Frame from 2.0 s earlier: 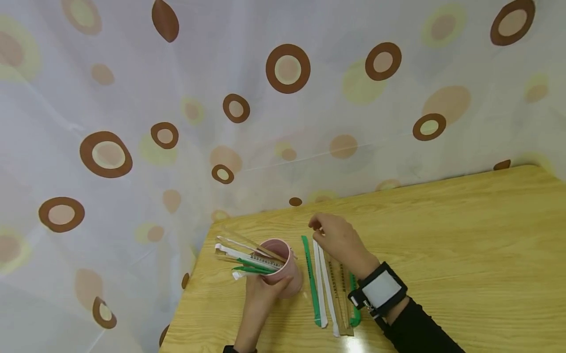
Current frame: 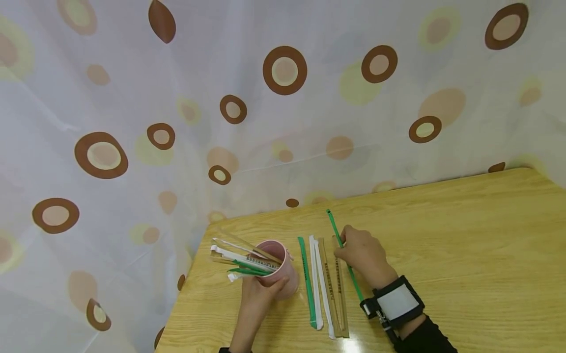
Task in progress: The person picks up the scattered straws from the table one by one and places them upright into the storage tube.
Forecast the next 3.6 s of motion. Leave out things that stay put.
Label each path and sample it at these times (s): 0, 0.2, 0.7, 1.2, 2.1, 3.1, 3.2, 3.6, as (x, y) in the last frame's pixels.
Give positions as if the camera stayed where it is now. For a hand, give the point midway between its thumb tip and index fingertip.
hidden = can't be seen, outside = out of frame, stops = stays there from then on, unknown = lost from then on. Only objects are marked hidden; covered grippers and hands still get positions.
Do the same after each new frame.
green wrapped straw: (345, 257) (342, 252) (328, 232) (318, 226) (299, 220) (254, 261) stops
right hand: (346, 245) (342, 239) (331, 223) (321, 221) (302, 222) (263, 261) (263, 261) (292, 235)

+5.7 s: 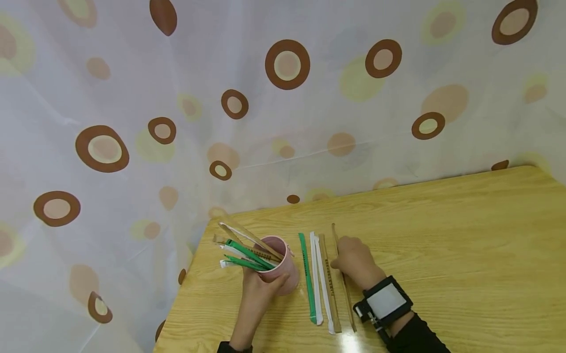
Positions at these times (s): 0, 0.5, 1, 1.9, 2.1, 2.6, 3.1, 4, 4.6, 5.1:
brown paper-wrapped straw: (344, 277) (340, 264) (338, 238) (333, 219) (333, 219) (322, 215) (289, 233) (257, 244) hidden hidden
right hand: (343, 259) (339, 239) (338, 221) (335, 211) (335, 210) (327, 212) (297, 232) (271, 248) (321, 244) (337, 263)

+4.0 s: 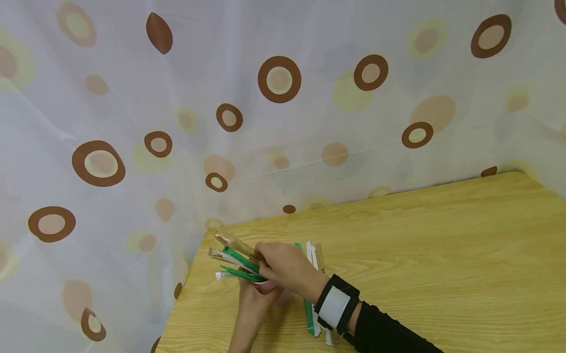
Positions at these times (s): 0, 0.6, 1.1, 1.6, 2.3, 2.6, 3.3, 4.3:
brown paper-wrapped straw: (320, 260) (320, 260) (327, 292) (333, 289) (336, 285) (335, 269) (333, 214) (321, 216)
right hand: (266, 257) (316, 252) (332, 271) (336, 273) (334, 272) (335, 257) (337, 214) (325, 218)

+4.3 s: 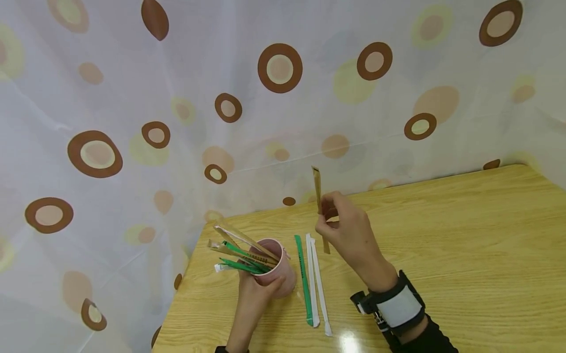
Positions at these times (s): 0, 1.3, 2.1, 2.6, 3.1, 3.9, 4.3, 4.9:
brown paper-wrapped straw: (321, 210) (262, 251) hidden hidden hidden hidden hidden hidden
white wrapped straw: (319, 286) (319, 286) (319, 286) (321, 284) (327, 281) (326, 262) (324, 238) (324, 212)
right hand: (325, 211) (271, 248) (311, 242) (328, 265) (328, 266) (329, 248) (327, 228) (329, 209)

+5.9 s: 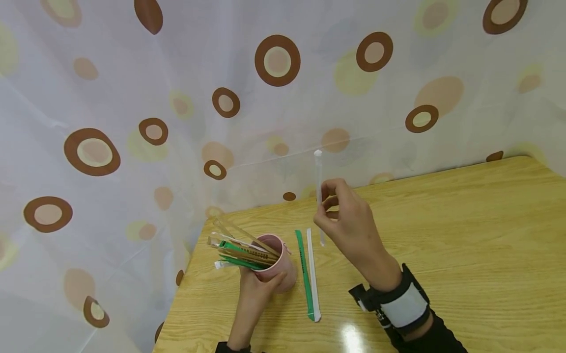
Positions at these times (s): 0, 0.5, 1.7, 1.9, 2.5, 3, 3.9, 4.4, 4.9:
white wrapped straw: (320, 198) (284, 226) (253, 252) stops
white wrapped straw: (313, 275) (313, 275) (313, 275) (313, 275) (311, 275) (320, 273) (315, 238) (310, 212) (310, 210)
right hand: (326, 201) (291, 222) (267, 239) (288, 223) (319, 252) (326, 264) (320, 234) (317, 217) (317, 215)

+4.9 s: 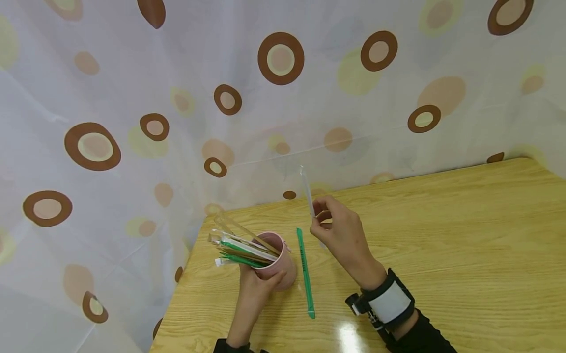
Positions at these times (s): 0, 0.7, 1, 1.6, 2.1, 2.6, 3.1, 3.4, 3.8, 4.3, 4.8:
white wrapped straw: (312, 208) (295, 217) (278, 229) (251, 239) (251, 243) stops
green wrapped straw: (306, 273) (306, 273) (306, 273) (306, 273) (306, 273) (306, 273) (306, 273) (301, 273) (309, 273) (309, 266) (308, 236)
right hand: (318, 213) (304, 221) (286, 232) (265, 240) (264, 244) (280, 224) (309, 250) (309, 262) (317, 268) (318, 264) (317, 238)

